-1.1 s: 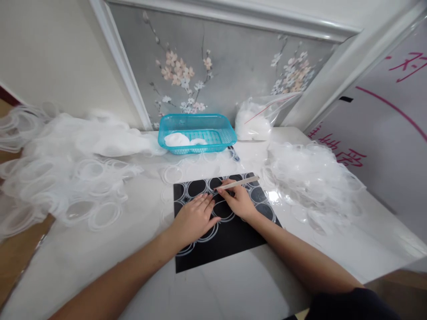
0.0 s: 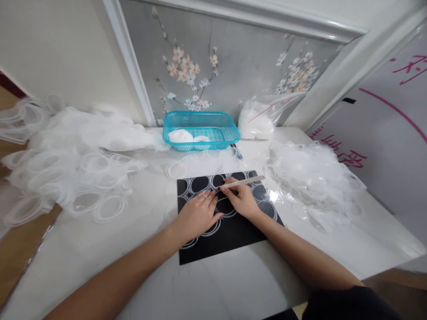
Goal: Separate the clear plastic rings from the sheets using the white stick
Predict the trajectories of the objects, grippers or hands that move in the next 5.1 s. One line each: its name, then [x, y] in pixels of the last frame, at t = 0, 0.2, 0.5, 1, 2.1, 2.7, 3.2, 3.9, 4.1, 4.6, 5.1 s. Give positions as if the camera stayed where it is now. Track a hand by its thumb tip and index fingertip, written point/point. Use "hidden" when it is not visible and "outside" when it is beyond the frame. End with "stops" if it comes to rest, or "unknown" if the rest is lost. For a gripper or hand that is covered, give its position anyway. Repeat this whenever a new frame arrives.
white stick: [242, 182] [241, 183] [240, 185] [234, 195] [279, 173] [237, 171] [232, 191] [270, 163] [278, 177] [316, 179] [273, 171]
clear plastic ring sheet: [220, 204] [221, 203] [221, 203] [221, 204] [230, 196] [220, 193] [216, 196] [219, 194] [222, 193] [234, 195] [234, 195]
left hand: [222, 212]/[217, 198] [222, 212]/[217, 198] [223, 212]/[217, 198] [223, 211]/[219, 197] [216, 218]/[201, 224] [217, 211]/[213, 191] [218, 214]/[212, 192] [217, 217]/[212, 195] [216, 215]/[213, 196] [186, 249]/[175, 250] unknown
right hand: [222, 186]/[218, 192] [222, 187]/[218, 192] [222, 187]/[217, 190] [221, 191]/[216, 192] [254, 179]/[252, 188] [218, 180]/[219, 186] [218, 185]/[212, 186] [247, 165]/[247, 172] [254, 181]/[260, 187] [290, 176]/[294, 180] [244, 175]/[242, 175]

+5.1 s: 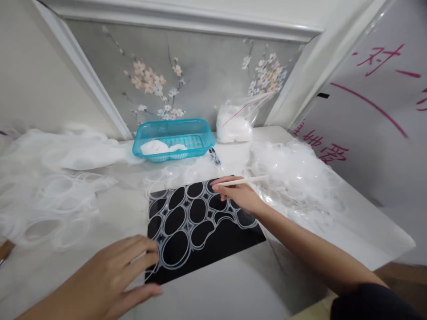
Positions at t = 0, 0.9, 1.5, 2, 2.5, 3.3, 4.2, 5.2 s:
white stick: [242, 180] [214, 176] [245, 144] [229, 177] [226, 180] [227, 181] [234, 188] [230, 194]
clear plastic ring sheet: [192, 213] [194, 204] [196, 207] [198, 208] [194, 210] [194, 211] [203, 184] [203, 184]
clear plastic ring: hidden hidden hidden hidden [176, 172] [160, 184] [195, 198] [195, 218]
right hand: [212, 187]/[212, 187] [197, 193]/[197, 195] [224, 152]/[219, 152] [208, 190]/[206, 191] [209, 195]/[206, 197] [209, 196]/[206, 198] [233, 197]/[235, 206] [231, 204]/[232, 210]

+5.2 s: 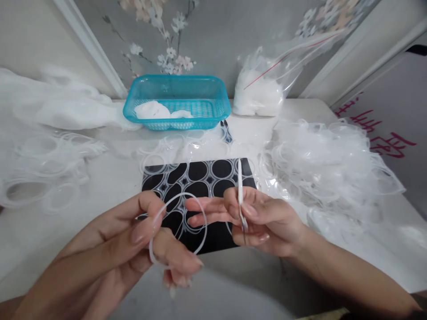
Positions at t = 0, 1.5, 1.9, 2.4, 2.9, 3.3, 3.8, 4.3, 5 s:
white stick: [241, 196] [259, 211] [278, 138] [247, 157] [246, 180] [298, 155] [327, 134] [342, 87] [379, 121]
clear plastic ring sheet: [197, 184] [197, 184] [199, 187] [197, 188] [195, 189] [191, 187] [194, 189] [191, 188] [203, 169]
clear plastic ring: [178, 229] [196, 212] hidden hidden hidden hidden hidden hidden hidden
clear plastic ring: hidden hidden hidden hidden hidden [245, 159] [262, 156] [267, 131] [336, 175]
left hand: [150, 224]/[158, 235] [177, 205]/[176, 215] [211, 217]/[219, 194] [220, 211]/[220, 188] [219, 210]/[219, 188] [223, 208]/[223, 190] [238, 198]/[235, 180] [223, 195]/[225, 194] [258, 224]/[283, 166]
right hand: [241, 218]/[239, 219] [267, 235]/[256, 241] [247, 152]/[246, 158] [220, 171]/[223, 173] [221, 180]/[215, 182] [265, 141]/[259, 145] [278, 133]/[272, 138] [282, 104]/[281, 108] [343, 126]/[317, 143]

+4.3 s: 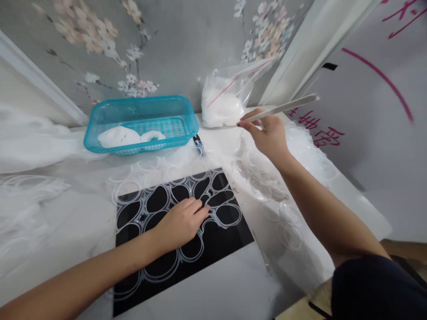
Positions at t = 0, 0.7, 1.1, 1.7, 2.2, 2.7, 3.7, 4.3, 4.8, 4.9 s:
white stick: [279, 109] [284, 158] [302, 215] [301, 179] [283, 183] [366, 137] [240, 174] [309, 132] hidden hidden
clear plastic ring sheet: [172, 213] [167, 212] [167, 212] [167, 212] [167, 212] [167, 212] [171, 215] [173, 214] [175, 233] [175, 233]
clear plastic ring: [234, 147] [269, 199] [258, 293] [239, 255] [237, 253] [291, 182] hidden hidden hidden hidden
left hand: [205, 212]/[208, 210] [221, 252]/[235, 193] [178, 186]/[233, 209] [156, 213]/[219, 270] [156, 215]/[210, 265] [194, 210]/[213, 219] [224, 223]/[220, 196] [221, 225]/[217, 196] unknown
right hand: [240, 123]/[240, 127] [261, 166]/[256, 171] [277, 275]/[268, 263] [269, 199]/[263, 193] [266, 199]/[262, 192] [302, 146]/[302, 144] [219, 183]/[219, 187] [267, 137]/[248, 141] unknown

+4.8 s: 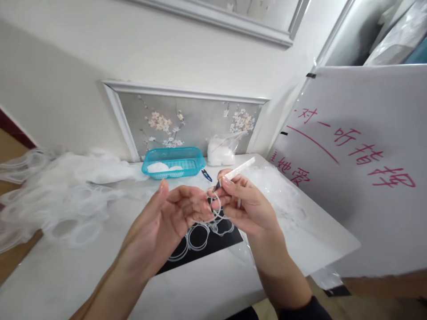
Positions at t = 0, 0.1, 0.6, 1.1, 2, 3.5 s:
white stick: [236, 172] [236, 169] [236, 164] [229, 163] [201, 164] [251, 149]
clear plastic ring: [209, 207] [199, 208] [197, 201] [196, 195] [186, 182] [180, 164]
left hand: [176, 180]/[203, 196] [159, 178]/[192, 198] [150, 184]/[173, 188] [187, 201]/[183, 177] [188, 182]/[192, 182] [186, 165]/[185, 165]
right hand: [218, 181]/[219, 186] [217, 174]/[217, 179] [220, 167]/[221, 172] [219, 168]/[219, 172] [190, 173]/[190, 179] [241, 147]/[241, 151]

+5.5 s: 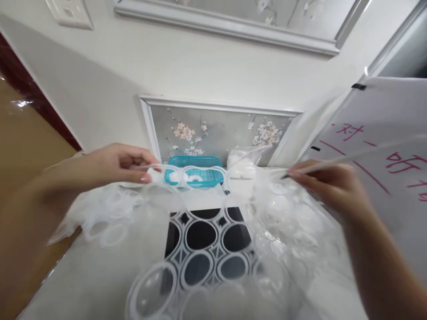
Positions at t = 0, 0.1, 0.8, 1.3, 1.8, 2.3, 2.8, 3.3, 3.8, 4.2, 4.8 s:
white stick: [347, 159] [285, 156] [200, 222] [204, 228] [226, 217] [225, 225] [226, 226] [245, 204] [239, 224] stops
clear plastic ring sheet: [212, 251] [211, 242] [208, 239] [207, 237] [207, 237] [214, 234] [213, 236] [213, 234] [217, 233] [214, 232] [213, 231]
right hand: [289, 177]/[289, 178] [258, 170]/[259, 172] [186, 230]/[186, 232] [187, 240]/[184, 242] [210, 218]/[208, 221] [208, 232]/[205, 233] [208, 231]/[205, 232] [231, 201]/[227, 202] [224, 228]/[222, 230] stops

